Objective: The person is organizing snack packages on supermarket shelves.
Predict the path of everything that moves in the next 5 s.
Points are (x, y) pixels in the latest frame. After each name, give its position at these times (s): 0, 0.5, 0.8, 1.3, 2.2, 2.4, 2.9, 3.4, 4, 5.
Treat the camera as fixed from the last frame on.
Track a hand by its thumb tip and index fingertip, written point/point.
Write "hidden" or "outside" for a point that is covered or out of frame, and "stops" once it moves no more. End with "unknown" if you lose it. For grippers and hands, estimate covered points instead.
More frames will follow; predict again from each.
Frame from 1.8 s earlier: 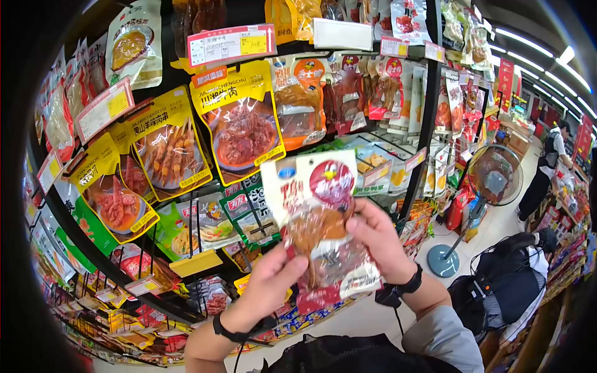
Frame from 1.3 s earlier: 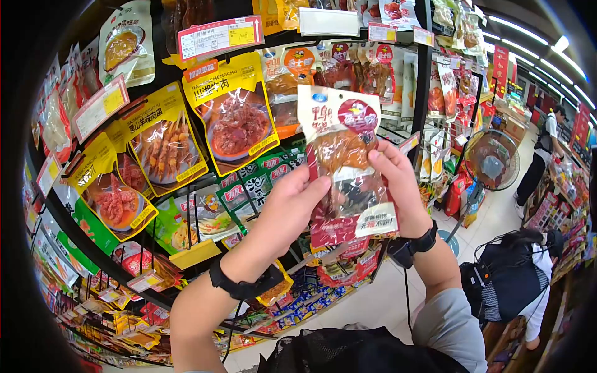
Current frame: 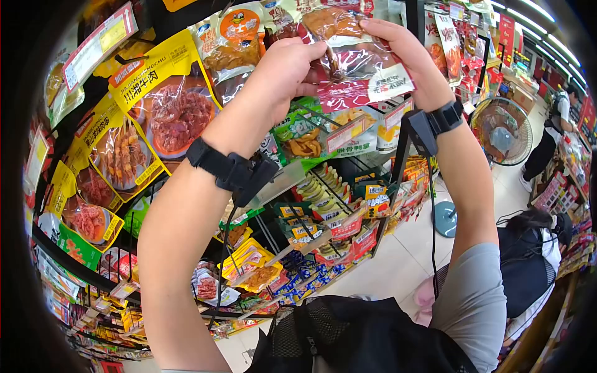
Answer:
white and maroon duck leg snack pack: (353, 47) (314, 40) (322, 38) (311, 30) (311, 30) (311, 30) (311, 30) (311, 30) (311, 30) hidden
yellow spicy beef snack pouch: (173, 104) (173, 104) (173, 104) (173, 104) (172, 113) (175, 120) (168, 138) (156, 146) (181, 257) outside
left hand: (326, 44)/(332, 50) (304, 57)/(304, 62) (303, 63)/(298, 68) (189, 87)/(192, 87) (138, 133)/(152, 129) (128, 145)/(143, 129) (117, 163)/(133, 147) (99, 177)/(117, 157) (172, 307)/(172, 284) outside
right hand: (364, 23)/(354, 23) (329, 32)/(327, 35) (340, 38)/(339, 36) (293, 76)/(285, 68) (197, 98)/(189, 103) (198, 91)/(185, 95) (191, 111)/(183, 118) (181, 115)/(168, 122) (225, 269)/(212, 256) outside

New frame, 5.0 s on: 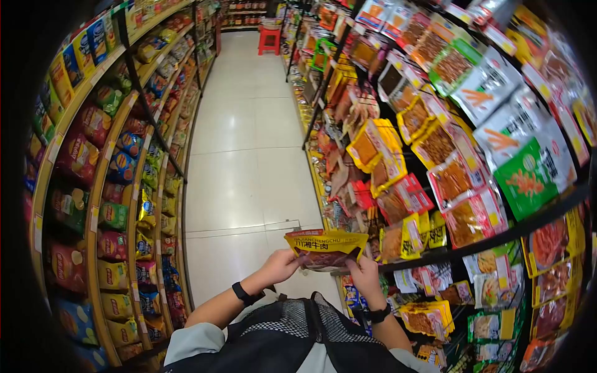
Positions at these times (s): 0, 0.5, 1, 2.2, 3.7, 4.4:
yellow spicy beef snack pouch: (326, 251) (272, 156) (263, 86) (266, 23) (250, 11) (253, 6)
left hand: (306, 260)/(307, 256) (258, 166)/(259, 165) (253, 92)/(255, 94) (263, 24)/(262, 27) (248, 11)/(248, 13) (251, 6)/(252, 7)
right hand: (349, 260)/(350, 259) (290, 163)/(289, 162) (276, 89)/(274, 90) (273, 25)/(271, 25) (254, 11)/(254, 12) (256, 7)/(256, 8)

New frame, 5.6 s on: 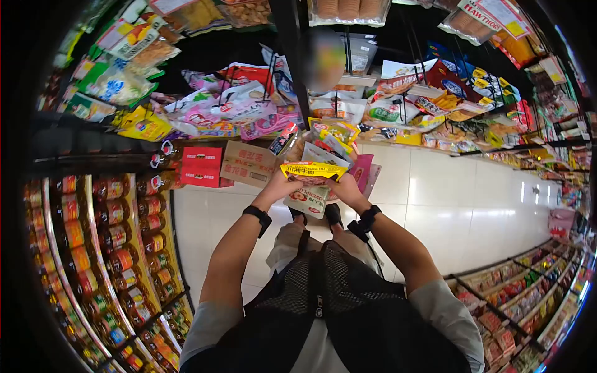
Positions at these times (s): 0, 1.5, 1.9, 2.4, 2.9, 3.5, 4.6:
yellow spicy beef snack pouch: (312, 173) (308, 188) (313, 179) hidden hidden hidden hidden
white Loverplum dried plum pouch: (307, 200) (307, 200) (307, 190) (309, 179) (287, 177) (329, 205) (556, 250)
left hand: (303, 184)/(307, 167) (286, 193)/(291, 191) (287, 185)/(292, 180) (289, 168)/(293, 168) (277, 194)/(284, 183) (317, 230)/(322, 215) (519, 256)/(529, 220)
right hand: (327, 181)/(325, 173) (327, 214)/(324, 201) (323, 203)/(324, 193) (333, 179)/(329, 173) (316, 171)/(310, 164) (344, 234)/(348, 210) (532, 255)/(537, 239)

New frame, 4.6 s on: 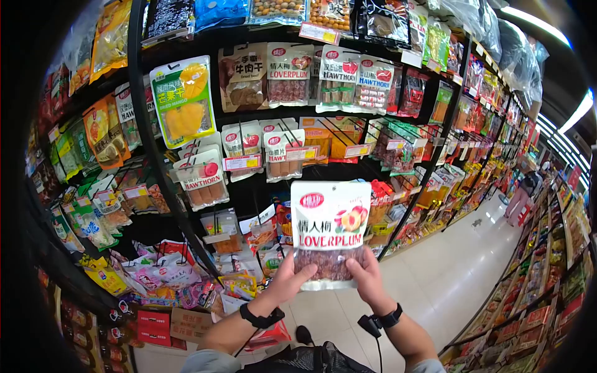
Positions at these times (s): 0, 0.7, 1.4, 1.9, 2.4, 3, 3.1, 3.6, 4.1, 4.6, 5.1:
white Loverplum dried plum pouch: (329, 235) (314, 84) (316, 81) (316, 83) (306, 80) (297, 77) stops
white and green hawthorn snack pouch: (338, 80) (338, 80) (338, 80) (338, 80) (338, 80) (338, 80) (338, 80) (338, 80) (342, 79) (352, 82) (381, 86)
left hand: (315, 266)/(313, 244) (302, 98)/(303, 89) (304, 93)/(303, 85) (307, 92)/(307, 85) (297, 93)/(299, 90) (289, 94)/(284, 96) (289, 96)/(282, 98) (306, 94)/(300, 87) (335, 91)/(322, 85) (345, 93)/(342, 91) (381, 97)/(375, 91)
right hand: (348, 260)/(348, 249) (335, 99)/(327, 97) (335, 92)/(327, 91) (335, 91)/(327, 90) (321, 92)/(316, 94) (312, 94)/(309, 97) (313, 95)/(310, 98) (352, 105)/(351, 104) (361, 95)/(361, 92) (366, 95)/(360, 94) (398, 100)/(388, 94)

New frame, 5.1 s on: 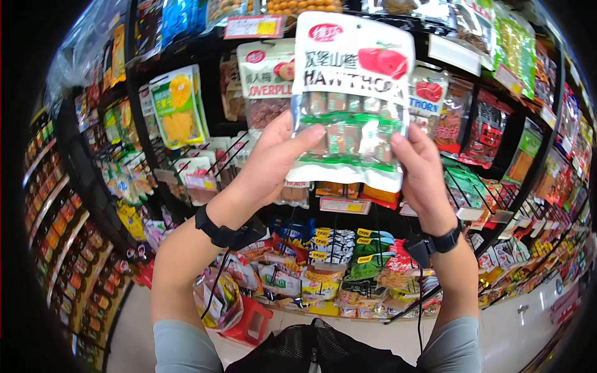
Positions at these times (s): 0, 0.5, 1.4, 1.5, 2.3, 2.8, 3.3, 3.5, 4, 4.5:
yellow spicy beef snack pouch: hidden (192, 314) (192, 314) (192, 314) (192, 314) (192, 314) (192, 314) (192, 313) (186, 301) (173, 285)
white and green hawthorn snack pouch: (351, 103) (312, 202) (213, 329) (207, 334) (191, 310) (196, 307) (205, 308) (209, 303) stops
left hand: (324, 127)/(334, 112) (286, 256)/(287, 229) (205, 346)/(205, 339) (200, 351)/(199, 343) (182, 315)/(184, 307) (185, 299)/(189, 295) (192, 303)/(197, 299) (188, 307)/(194, 306) (183, 297)/(187, 297) (165, 287)/(175, 285)
right hand: (395, 135)/(383, 119) (345, 255)/(346, 225) (227, 346)/(224, 337) (218, 352)/(216, 343) (192, 318)/(192, 309) (195, 312)/(200, 308) (200, 324)/(207, 320) (194, 328)/(197, 318) (191, 310)/(194, 311) (188, 285)/(189, 283)

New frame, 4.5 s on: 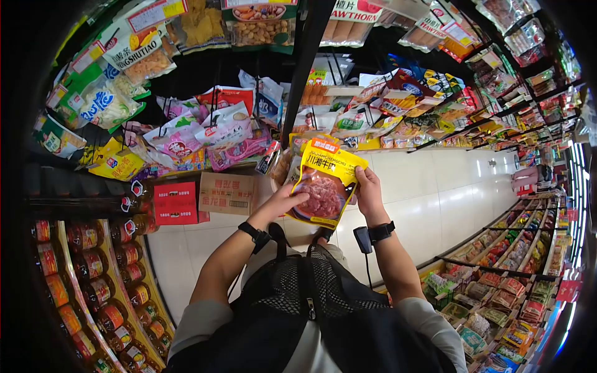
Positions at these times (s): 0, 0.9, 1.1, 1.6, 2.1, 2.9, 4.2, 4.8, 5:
yellow spicy beef snack pouch: (326, 184) (334, 204) (352, 209) (420, 216) (460, 230) (500, 189) (529, 171) (532, 170) (537, 171)
left hand: (308, 196)/(312, 182) (322, 214)/(326, 205) (343, 218)/(345, 207) (413, 219)/(411, 211) (455, 231)/(452, 226) (498, 187)/(496, 186) (528, 167)/(526, 168) (532, 162)/(531, 167) (538, 165)/(536, 169)
right hand: (359, 167)/(350, 165) (346, 215)/(343, 207) (364, 221)/(361, 213) (425, 226)/(420, 218) (463, 240)/(459, 234) (501, 197)/(497, 195) (530, 176)/(528, 175) (533, 175)/(532, 174) (537, 176)/(535, 175)

